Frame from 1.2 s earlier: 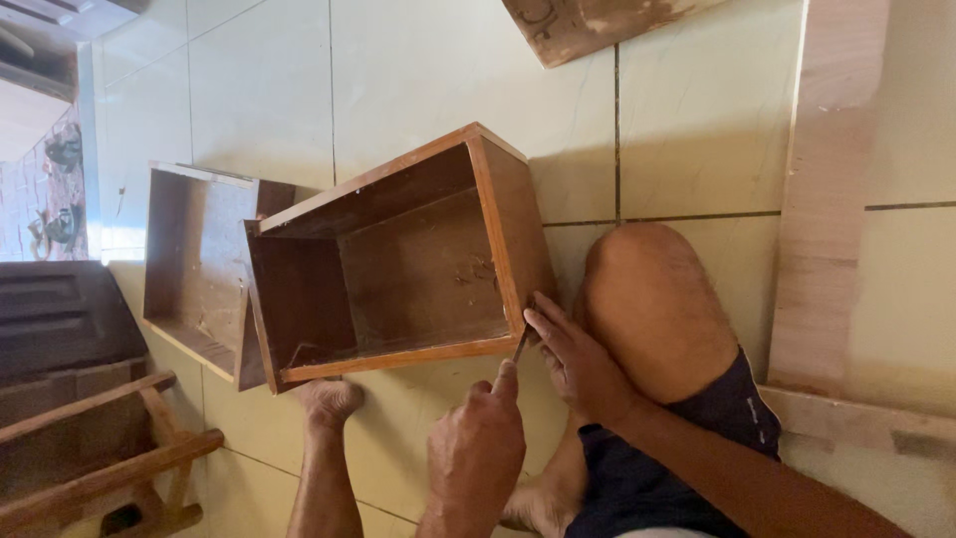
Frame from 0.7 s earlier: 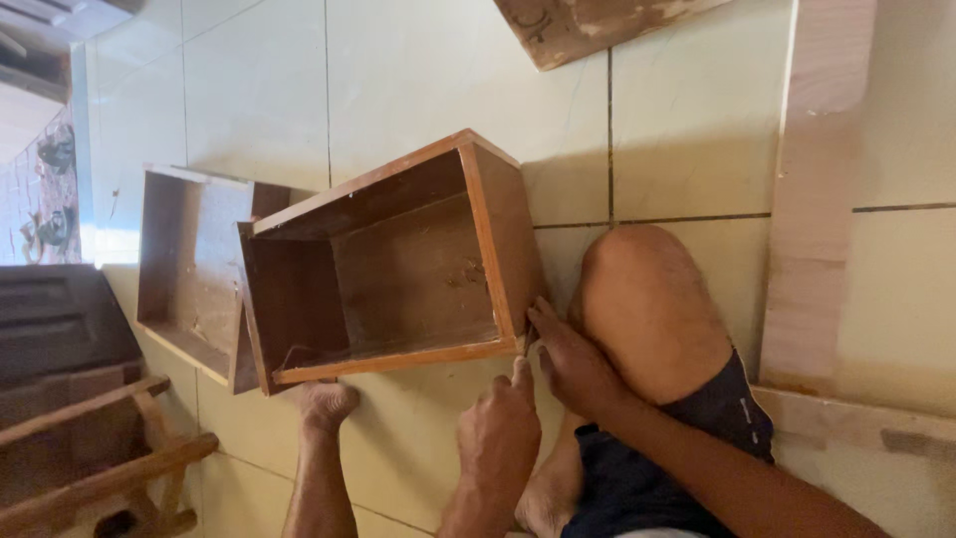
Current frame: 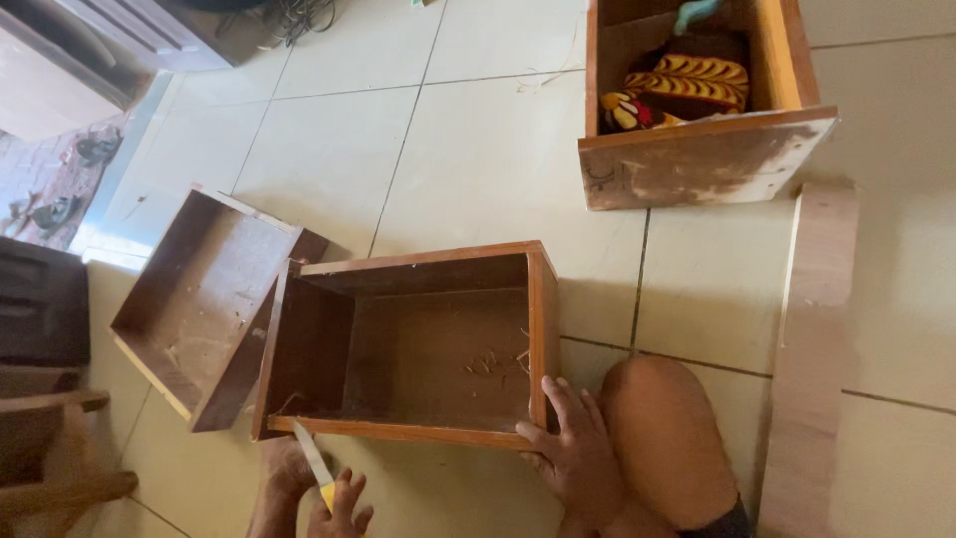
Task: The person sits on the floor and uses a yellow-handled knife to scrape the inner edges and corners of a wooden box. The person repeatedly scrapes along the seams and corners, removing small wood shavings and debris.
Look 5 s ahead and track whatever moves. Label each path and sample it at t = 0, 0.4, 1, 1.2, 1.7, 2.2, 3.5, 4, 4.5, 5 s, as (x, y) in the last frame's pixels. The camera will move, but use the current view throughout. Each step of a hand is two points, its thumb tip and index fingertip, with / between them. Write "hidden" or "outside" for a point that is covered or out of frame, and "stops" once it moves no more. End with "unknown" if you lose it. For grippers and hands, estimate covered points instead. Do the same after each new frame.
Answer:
yellow-handled knife: (317, 466) (340, 417) (365, 304) (401, 367) (427, 422) (460, 429) (461, 460) (436, 435) (474, 458) (460, 472)
empty deep wooden drawer: (411, 347) (399, 353) (392, 171) (382, 156) (365, 161) stops
wooden drawer holding patterned cloth: (699, 90) (699, 90) (699, 90) (699, 90) (699, 90) (711, 82) (692, 233) (610, 258) (615, 267) (609, 267)
left hand: (360, 470)/(359, 460) (364, 438)/(370, 435) (358, 331)/(358, 321) (264, 409)/(258, 407) (209, 424)/(233, 431) (243, 426)/(248, 426) (478, 473)/(488, 479) (457, 462)/(458, 447) (496, 491)/(498, 484) (484, 498)/(495, 489)
right hand: (523, 457)/(523, 426) (527, 454)/(527, 440) (438, 280)/(426, 248) (418, 257)/(410, 220) (458, 177)/(456, 116) (587, 181)/(588, 134) (567, 340)/(575, 320) (557, 411)/(563, 387) (449, 400)/(457, 356) (449, 402)/(456, 362)

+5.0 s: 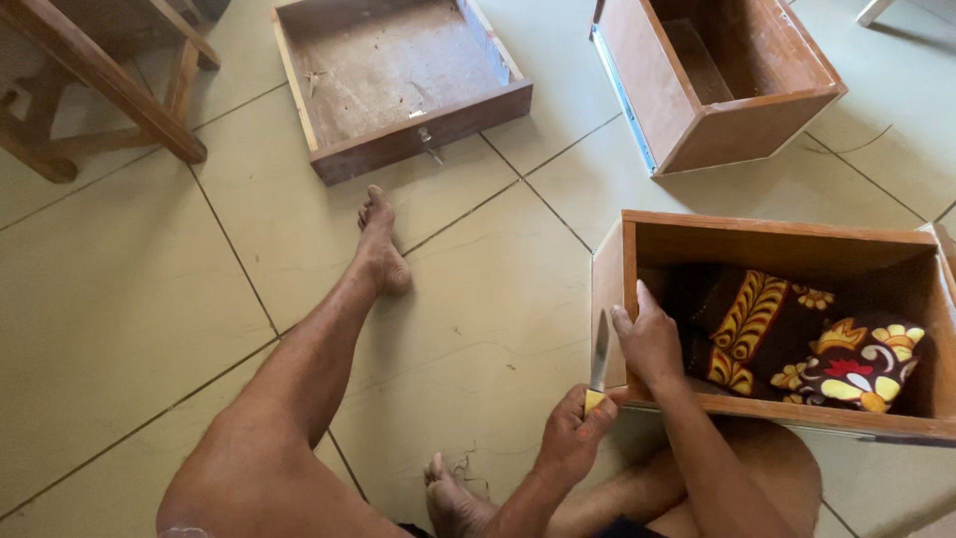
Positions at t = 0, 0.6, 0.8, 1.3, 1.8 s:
yellow-handled knife: (597, 366) (578, 357) (577, 363) (573, 376) (550, 361)
wooden drawer holding patterned cloth: (780, 326) (792, 319) (806, 327) (806, 321) (774, 297)
left hand: (609, 402)/(616, 403) (575, 385)/(591, 394) (573, 386)/(588, 397) (409, 211)/(400, 228) (363, 177)/(356, 200)
right hand: (616, 308)/(641, 284) (615, 317)/(645, 284) (607, 279)/(646, 251) (641, 231)/(647, 216) (686, 220)/(692, 206)

